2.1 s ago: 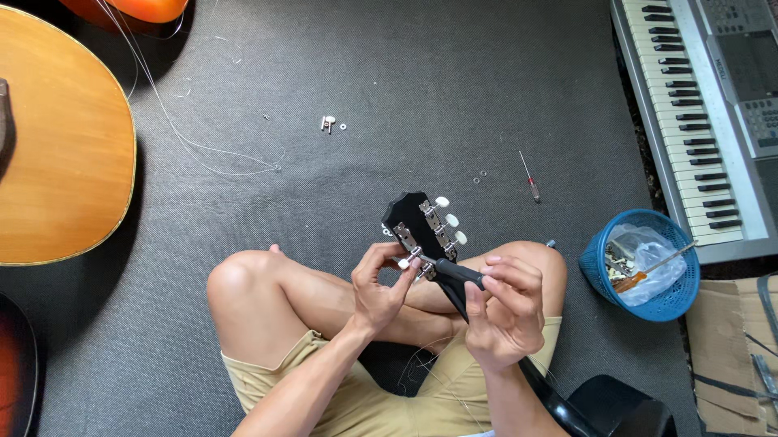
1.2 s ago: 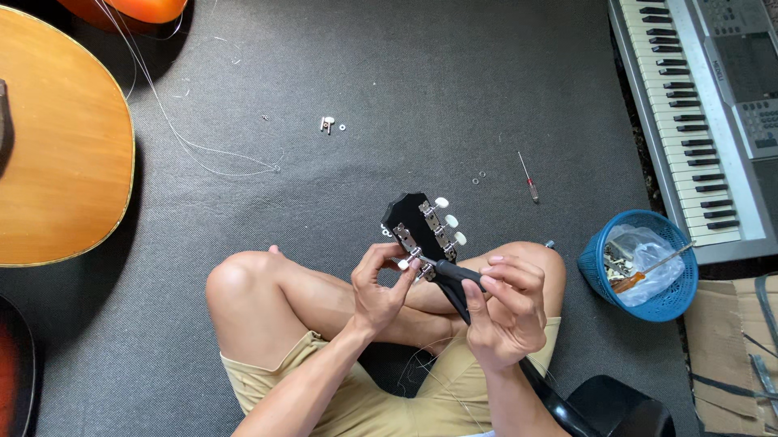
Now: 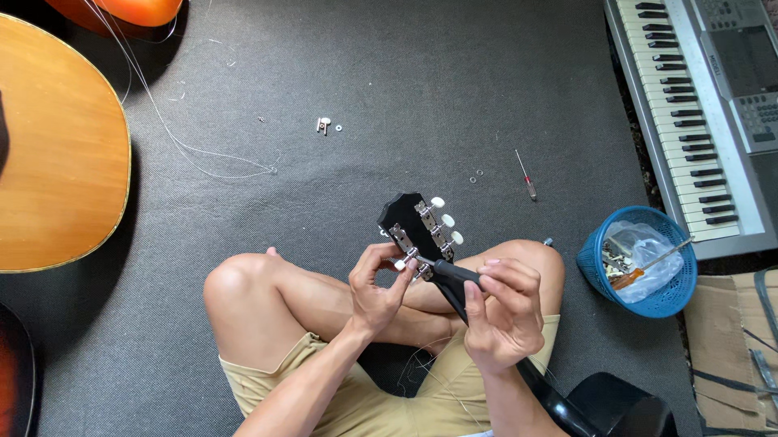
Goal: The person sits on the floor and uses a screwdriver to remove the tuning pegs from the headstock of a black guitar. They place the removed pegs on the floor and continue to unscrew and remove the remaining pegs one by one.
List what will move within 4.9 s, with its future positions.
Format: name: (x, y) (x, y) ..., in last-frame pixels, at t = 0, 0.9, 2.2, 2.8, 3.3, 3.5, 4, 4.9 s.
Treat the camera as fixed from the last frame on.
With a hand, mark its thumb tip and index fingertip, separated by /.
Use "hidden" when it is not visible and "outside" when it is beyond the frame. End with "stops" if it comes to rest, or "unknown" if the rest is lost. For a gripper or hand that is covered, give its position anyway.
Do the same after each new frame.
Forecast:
black-handled screwdriver: (455, 272) (451, 276) (515, 210) (465, 207) stops
right hand: (472, 285)/(483, 282) (460, 291)/(479, 289) (531, 199)/(539, 190) (476, 188)/(478, 176) (428, 270)/(419, 266) (427, 269)/(418, 262) (417, 261)/(416, 261) (421, 260)/(419, 263)

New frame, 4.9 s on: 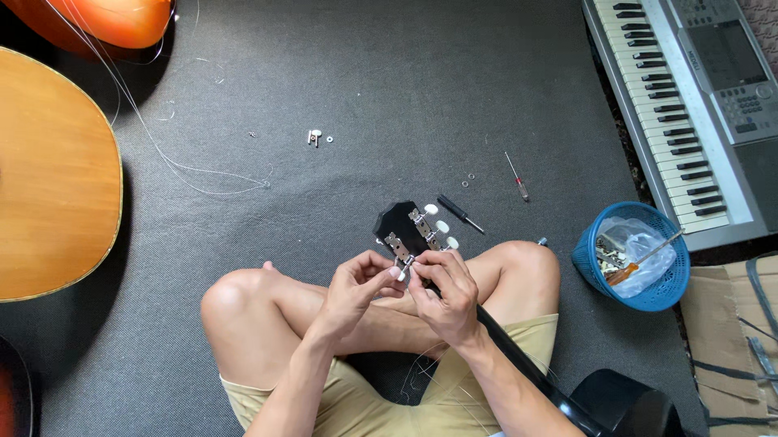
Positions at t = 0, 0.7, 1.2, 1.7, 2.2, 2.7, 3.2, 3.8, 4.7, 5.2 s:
black-handled screwdriver: (458, 212) (458, 212) (458, 212) hidden hidden hidden hidden (452, 212) (501, 285) (465, 305)
metal tuning peg with white knob: (404, 269) (409, 287) (301, 176) (303, 115) (317, 109) (312, 110) (317, 116) stops
left hand: (397, 268)/(397, 268) (403, 285)/(403, 285) (297, 180)/(291, 177) (306, 120)/(299, 121) (316, 111)/(313, 113) (310, 118)/(308, 117) (312, 131)/(310, 125) (328, 157)/(328, 156) (423, 283)/(414, 274) (420, 277)/(411, 278)
right hand: (415, 266)/(413, 270) (431, 265)/(430, 269) (477, 164)/(478, 161) (386, 133)/(387, 129) (346, 114)/(349, 113) (314, 110)/(318, 112) (329, 103)/(329, 105) (460, 224)/(458, 205) (490, 293)/(519, 264) (457, 302)/(476, 295)

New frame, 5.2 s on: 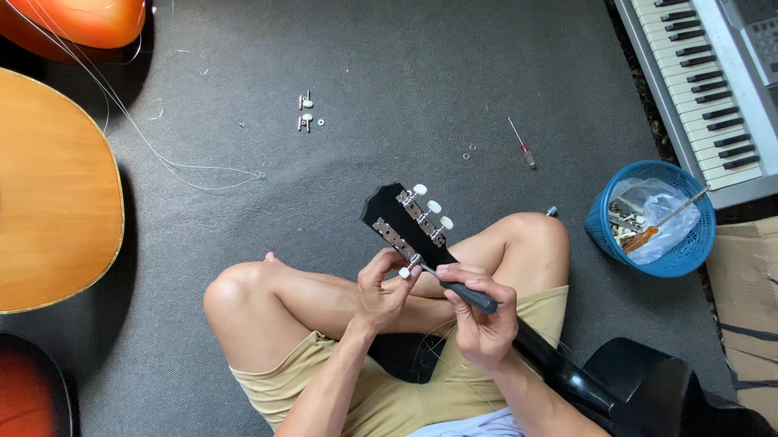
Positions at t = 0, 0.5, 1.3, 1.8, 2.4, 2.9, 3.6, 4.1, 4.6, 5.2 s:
black-handled screwdriver: (466, 293) (465, 290) (436, 273) (431, 273) (421, 271) (448, 284) (452, 283) stops
right hand: (450, 294)/(469, 288) (450, 291)/(468, 284) (461, 296)/(454, 301) (461, 278)/(465, 309) (450, 294)/(452, 311) (449, 303)/(468, 295) (467, 302)/(468, 285) (468, 303)/(487, 289) (460, 310)/(470, 294) (475, 307)/(480, 291)

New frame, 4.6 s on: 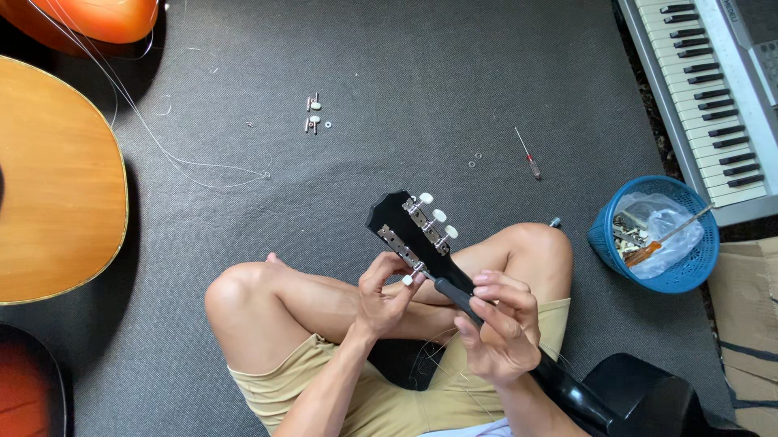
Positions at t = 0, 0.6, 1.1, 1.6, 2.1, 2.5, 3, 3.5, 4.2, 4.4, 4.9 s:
right hand: (464, 320)/(474, 305) (479, 318)/(484, 302) (478, 316)/(487, 301) (468, 320)/(479, 307) (478, 315)/(478, 297) (466, 314)/(474, 305) (482, 314)/(483, 299) (474, 312)/(478, 303) (476, 315)/(484, 302) (468, 318)/(476, 311) (467, 315)/(471, 304)

